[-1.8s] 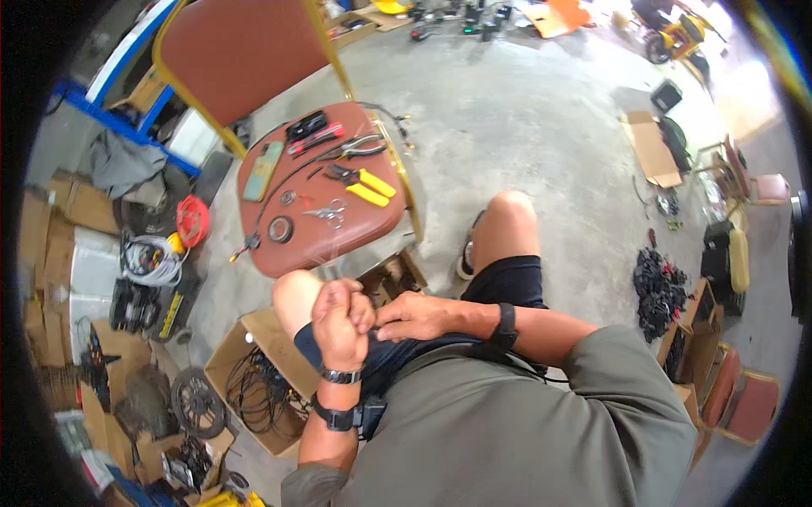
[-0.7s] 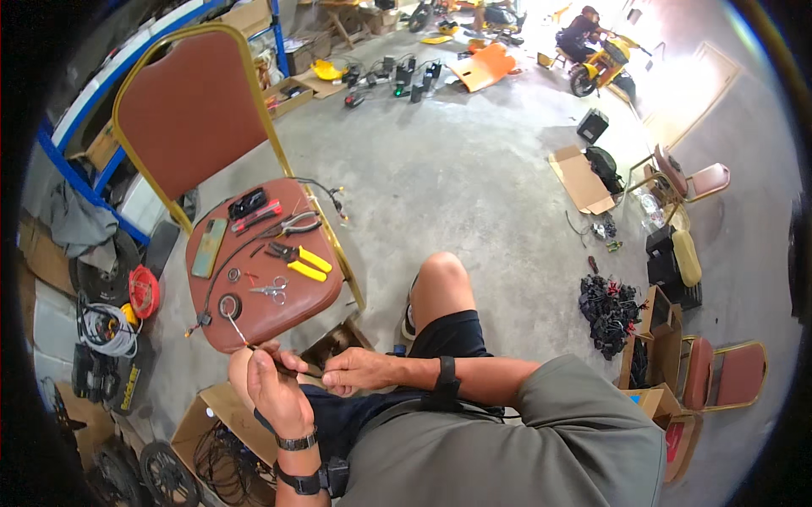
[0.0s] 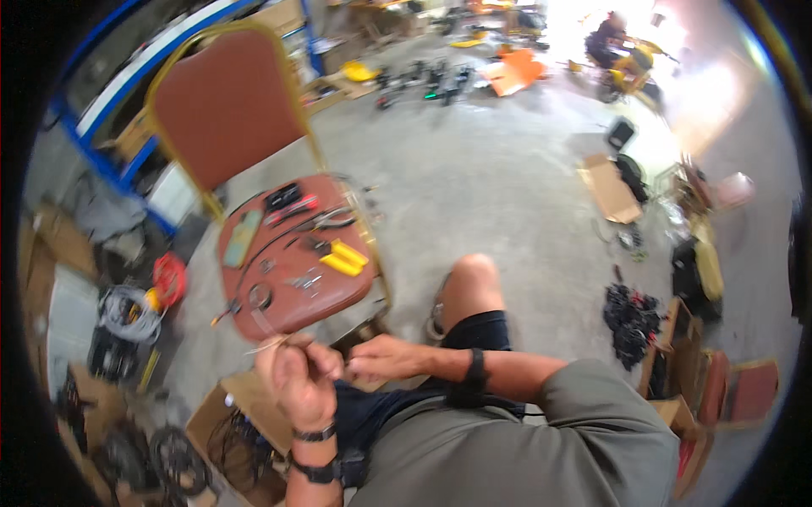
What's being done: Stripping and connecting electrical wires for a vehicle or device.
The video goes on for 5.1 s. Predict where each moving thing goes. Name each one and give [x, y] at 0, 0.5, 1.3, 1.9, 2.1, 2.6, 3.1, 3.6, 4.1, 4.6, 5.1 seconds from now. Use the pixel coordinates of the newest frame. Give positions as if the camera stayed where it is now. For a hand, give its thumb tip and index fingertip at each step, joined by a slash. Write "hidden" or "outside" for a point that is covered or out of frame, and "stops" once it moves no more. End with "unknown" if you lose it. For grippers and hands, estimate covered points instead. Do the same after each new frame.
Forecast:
black cable with stripped wire ends and blue plug: [311, 352] [329, 359] [331, 375] [361, 338] [357, 336] [339, 324] [350, 313] [321, 329] [360, 335] [328, 317] [344, 306]
left hand: [284, 352]/[306, 341] [296, 352]/[320, 345] [323, 350]/[340, 341] [380, 341]/[380, 339] [368, 344]/[369, 346] [343, 341]/[352, 346] [343, 342]/[353, 347] [318, 350]/[327, 351] [349, 351]/[357, 357] [321, 343]/[345, 339] [330, 336]/[354, 344]
right hand: [352, 365]/[361, 378] [363, 369]/[371, 387] [374, 383]/[389, 401] [387, 344]/[396, 358] [385, 347]/[394, 361] [381, 339]/[386, 357] [389, 352]/[403, 357] [381, 363]/[391, 367] [394, 388]/[403, 383] [388, 359]/[400, 365] [402, 359]/[396, 356]

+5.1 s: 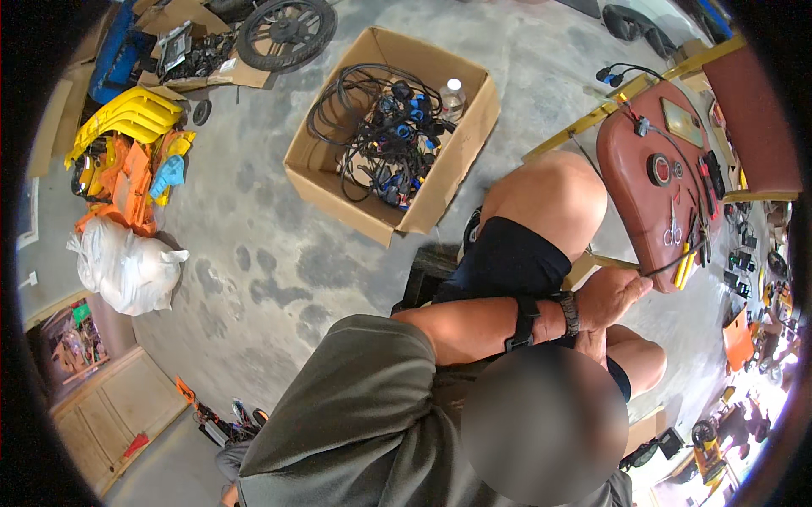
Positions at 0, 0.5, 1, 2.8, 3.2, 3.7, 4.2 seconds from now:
black cable with stripped wire ends and blue plug: [652, 273] [652, 285] [612, 247] [603, 270] [604, 275] [598, 305] [586, 312]
left hand: [648, 281]/[630, 299] [647, 293]/[628, 304] [615, 256]/[609, 287] [600, 267]/[599, 256] [615, 270]/[615, 262] [619, 287]/[614, 288] [611, 291]/[606, 291]
right hand: [582, 318]/[580, 308] [580, 325]/[579, 311] [558, 310]/[557, 308] [601, 285]/[600, 283] [593, 290]/[592, 287] [619, 295]/[615, 284] [614, 294]/[609, 289]

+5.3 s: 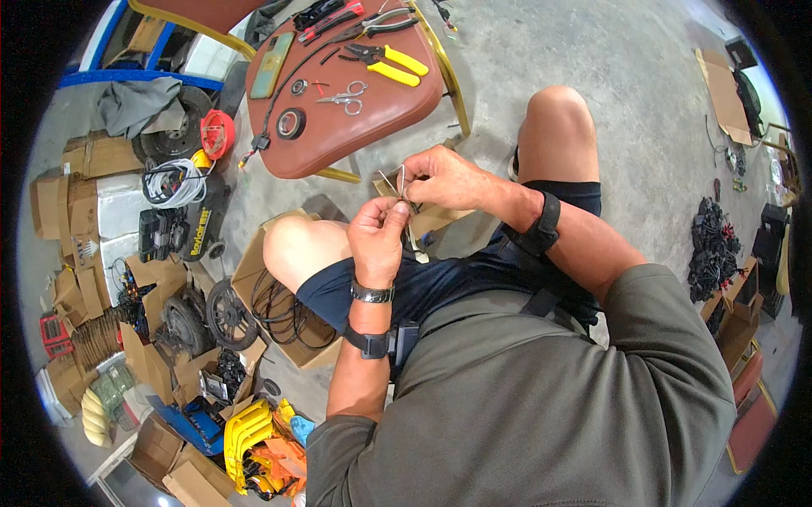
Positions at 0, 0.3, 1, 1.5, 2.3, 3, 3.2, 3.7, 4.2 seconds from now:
black cable with stripped wire ends and blue plug: [409, 228] [405, 220] [405, 218] [405, 214] [422, 203] [433, 196] [418, 191] [426, 191] [445, 189]
left hand: [403, 205]/[403, 204] [398, 205]/[397, 204] [392, 200]/[399, 205] [391, 198]/[396, 205] [417, 190]/[418, 188] [430, 202]/[432, 196] [416, 193]/[421, 189] [420, 189]/[427, 187] [448, 199]/[448, 193]
right hand: [412, 194]/[408, 196] [407, 188]/[404, 192] [405, 192]/[398, 189] [411, 198]/[401, 186] [432, 187]/[429, 182] [438, 188]/[439, 191] [443, 165]/[433, 155] [441, 169]/[435, 170] [446, 167]/[450, 174]

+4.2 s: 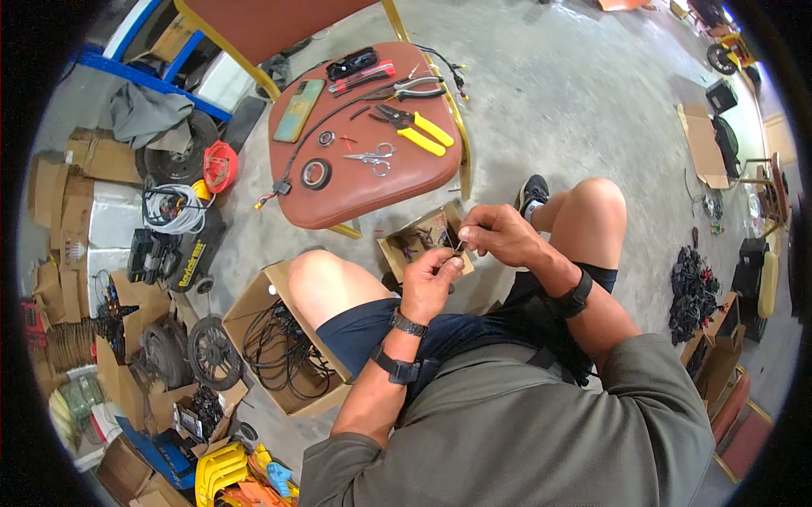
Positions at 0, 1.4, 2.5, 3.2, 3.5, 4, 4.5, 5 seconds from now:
black cable with stripped wire ends and blue plug: [457, 252] [348, 102] [349, 120] [320, 152] [312, 145] [310, 131] [311, 127] [304, 135]
left hand: [458, 262]/[457, 256] [334, 131]/[327, 125] [342, 140]/[333, 128] [301, 184]/[300, 174] [285, 179]/[287, 170] [289, 154]/[289, 151] [296, 156]/[286, 143] [346, 357]/[333, 353]
right hand: [462, 233]/[464, 239] [543, 178]/[550, 156] [545, 175]/[550, 154] [549, 173]/[553, 155] [546, 176]/[550, 160] [546, 174]/[551, 158] [551, 167]/[554, 151] [540, 167]/[543, 151]

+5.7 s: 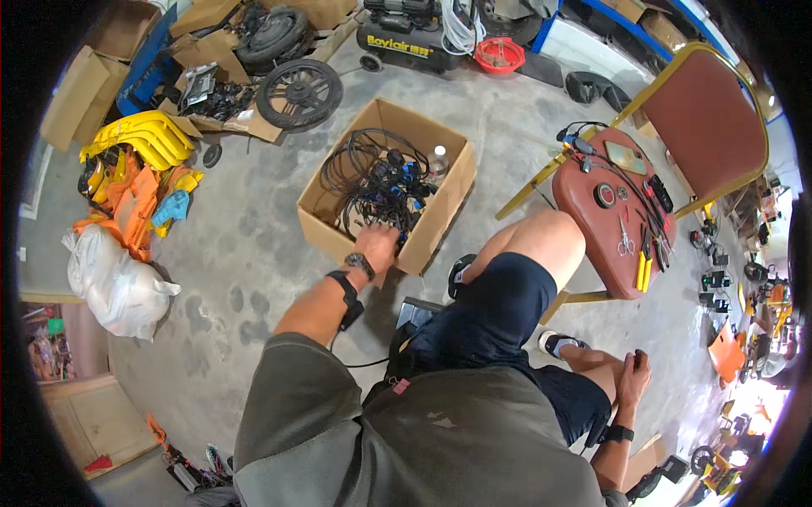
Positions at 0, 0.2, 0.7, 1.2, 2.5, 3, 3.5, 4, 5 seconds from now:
bundle of black cables with blue connectors: [378, 184] [383, 180] [386, 182] [382, 190] [372, 212] [380, 190] [379, 200] [380, 210] [373, 204]
left hand: [393, 247]/[391, 242] [376, 209]/[390, 183] [360, 201]/[367, 182] [368, 210]/[358, 200] [358, 243]/[347, 231] [342, 201]/[341, 202] [357, 215]/[346, 204] [367, 273]/[354, 254] [370, 313]/[362, 312]
right hand: [632, 355]/[638, 352] [631, 359]/[636, 355] [638, 360]/[639, 360] [634, 344]/[634, 345] [633, 320]/[632, 321] [634, 328]/[633, 328] stops

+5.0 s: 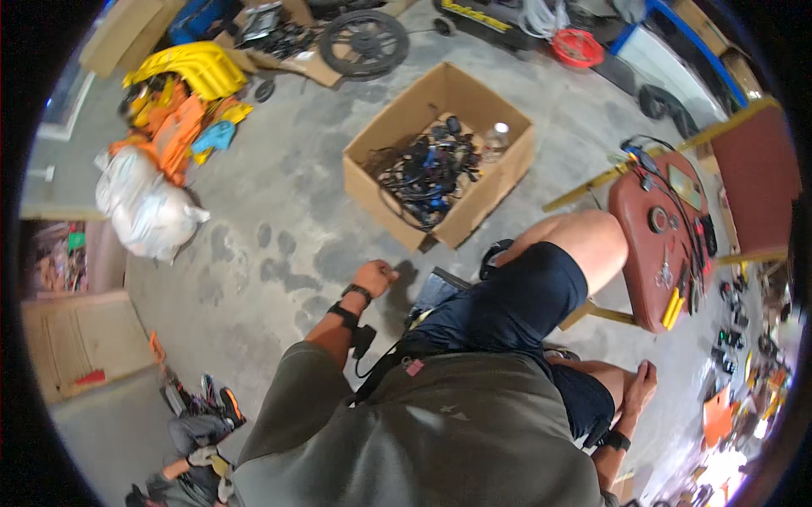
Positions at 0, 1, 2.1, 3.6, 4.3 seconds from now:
left hand: [397, 276]/[389, 273] [373, 278]/[371, 278] [580, 229]/[583, 219] [575, 242]/[584, 234] [576, 249]/[579, 235]
right hand: [646, 362]/[645, 362] [638, 355]/[637, 355] [628, 372]/[625, 377] [605, 384]/[605, 387] [604, 384]/[602, 391]

